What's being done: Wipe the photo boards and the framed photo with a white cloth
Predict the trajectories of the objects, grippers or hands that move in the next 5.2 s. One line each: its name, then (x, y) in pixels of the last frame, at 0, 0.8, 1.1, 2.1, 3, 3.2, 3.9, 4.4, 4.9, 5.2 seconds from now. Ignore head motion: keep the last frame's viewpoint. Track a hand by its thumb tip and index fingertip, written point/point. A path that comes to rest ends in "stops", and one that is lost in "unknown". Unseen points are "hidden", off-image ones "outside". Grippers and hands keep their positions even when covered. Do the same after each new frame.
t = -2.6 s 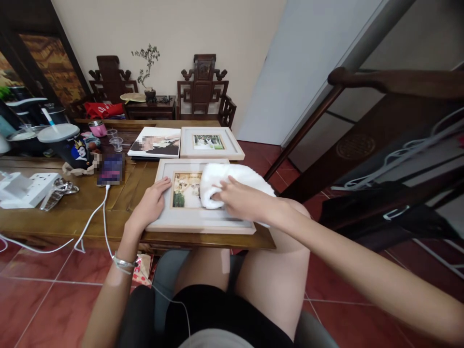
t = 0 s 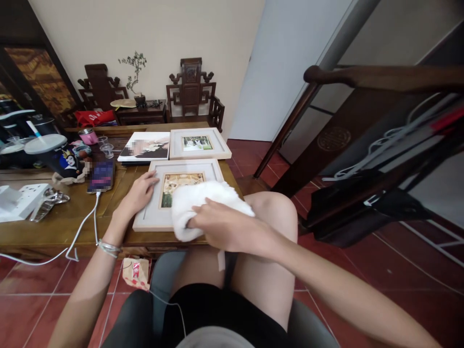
white cloth: (209, 207) (235, 208) (231, 207) (235, 209) (211, 218) (221, 217) (221, 203) (241, 203) (186, 160) (195, 164)
left hand: (153, 185)/(161, 181) (157, 188)/(164, 181) (158, 189)/(165, 182) (158, 189)/(166, 181) (159, 190)/(167, 180) (158, 194)/(166, 179) (158, 187)/(166, 183) stops
right hand: (208, 227)/(201, 237) (240, 231)/(221, 237) (237, 231)/(216, 241) (245, 237)/(223, 244) (195, 245)/(183, 234) (205, 247)/(194, 241) (232, 229)/(210, 240) (256, 225)/(234, 237) (184, 176)/(175, 176) (190, 177)/(182, 179)

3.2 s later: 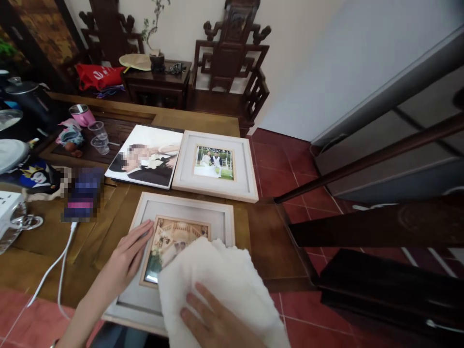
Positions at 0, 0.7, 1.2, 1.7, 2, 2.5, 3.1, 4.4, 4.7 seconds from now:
white cloth: (216, 295) (219, 323) (248, 329) (189, 208) (201, 213) (242, 305) (239, 253) (177, 294) (251, 334)
right hand: outside/(175, 325) outside outside (181, 231)/(171, 224) (190, 231)/(179, 224) outside/(212, 327) (242, 283)/(212, 261) (151, 342)/(143, 319) outside/(204, 346)

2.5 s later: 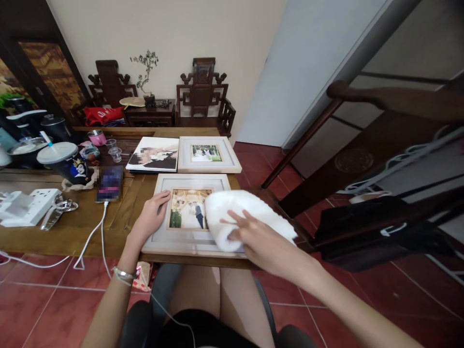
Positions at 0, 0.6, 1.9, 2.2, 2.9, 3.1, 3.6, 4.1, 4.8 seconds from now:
white cloth: (244, 218) (235, 193) (197, 230) (254, 235) (242, 205) (252, 228) (209, 174) (227, 176) (236, 190)
right hand: (252, 242)/(227, 245) (242, 212)/(219, 209) (184, 262)/(174, 256) (248, 267)/(224, 260) (249, 228)/(231, 229) (271, 259)/(246, 263) (206, 191)/(192, 186) (225, 189)/(213, 189) (245, 206)/(224, 205)

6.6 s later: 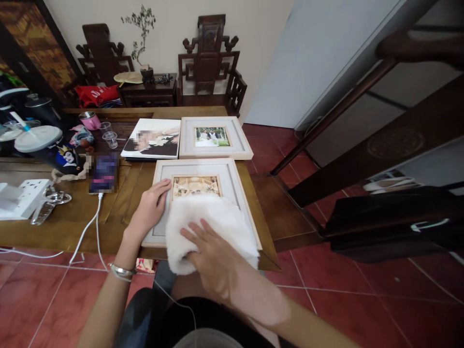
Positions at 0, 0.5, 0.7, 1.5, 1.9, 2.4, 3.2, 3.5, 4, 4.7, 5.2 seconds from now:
white cloth: (209, 233) (213, 233) (227, 236) (196, 168) (205, 221) (206, 164) (214, 212) (213, 168) (228, 226) (233, 193) (232, 188)
left hand: (166, 192)/(175, 186) (164, 193)/(175, 186) (162, 194)/(175, 186) (166, 190)/(167, 172) (167, 191)/(173, 181) (166, 195)/(176, 184) stops
right hand: (193, 264)/(185, 260) (192, 263)/(194, 266) (208, 262)/(214, 275) (186, 186)/(176, 181) (197, 248)/(181, 250) (197, 187)/(189, 184) (207, 239)/(193, 238) (210, 189)/(195, 186) (233, 256)/(210, 260) (227, 215)/(211, 212) (234, 212)/(211, 208)

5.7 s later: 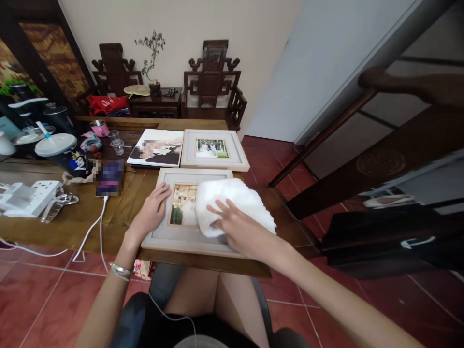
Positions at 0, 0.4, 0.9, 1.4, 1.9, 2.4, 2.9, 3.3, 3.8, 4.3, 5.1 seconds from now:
white cloth: (233, 207) (237, 220) (231, 194) (213, 155) (202, 172) (243, 183) (243, 184) (251, 212) (198, 171) (242, 175) (245, 193)
right hand: (233, 231)/(211, 228) (253, 249)/(220, 249) (227, 215)/(211, 210) (214, 181)/(198, 183) (201, 187)/(189, 191) (248, 202)/(228, 204) (249, 202)/(225, 199) (265, 239)/(234, 237) (189, 186)/(181, 188) (241, 190)/(223, 189) (247, 211)/(225, 208)

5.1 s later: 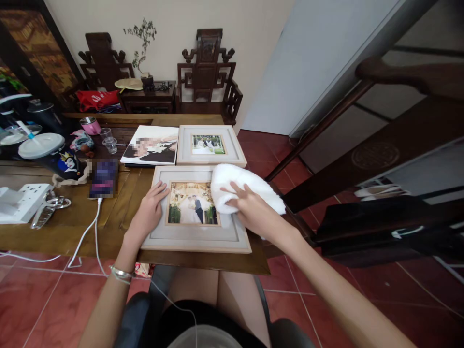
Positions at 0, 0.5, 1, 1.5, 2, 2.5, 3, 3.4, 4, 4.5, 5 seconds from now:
white cloth: (243, 190) (250, 225) (222, 225) (221, 229) (187, 176) (189, 225) (187, 229) (231, 224) (196, 182) (204, 224) (203, 181)
left hand: (158, 202)/(172, 190) (158, 201)/(172, 190) (158, 202)/(171, 191) (160, 200)/(171, 190) (161, 197)/(156, 173) (156, 197)/(163, 176) (164, 192)/(167, 182) (166, 198)/(171, 188) (160, 202)/(172, 191) stops
right hand: (245, 209)/(222, 206) (256, 257)/(230, 256) (221, 250)/(206, 255) (206, 258)/(203, 262) (171, 194)/(166, 186) (169, 250)/(165, 249) (155, 254)/(158, 250) (225, 248)/(210, 253) (187, 202)/(175, 199) (205, 251)/(186, 253) (198, 199)/(184, 197)

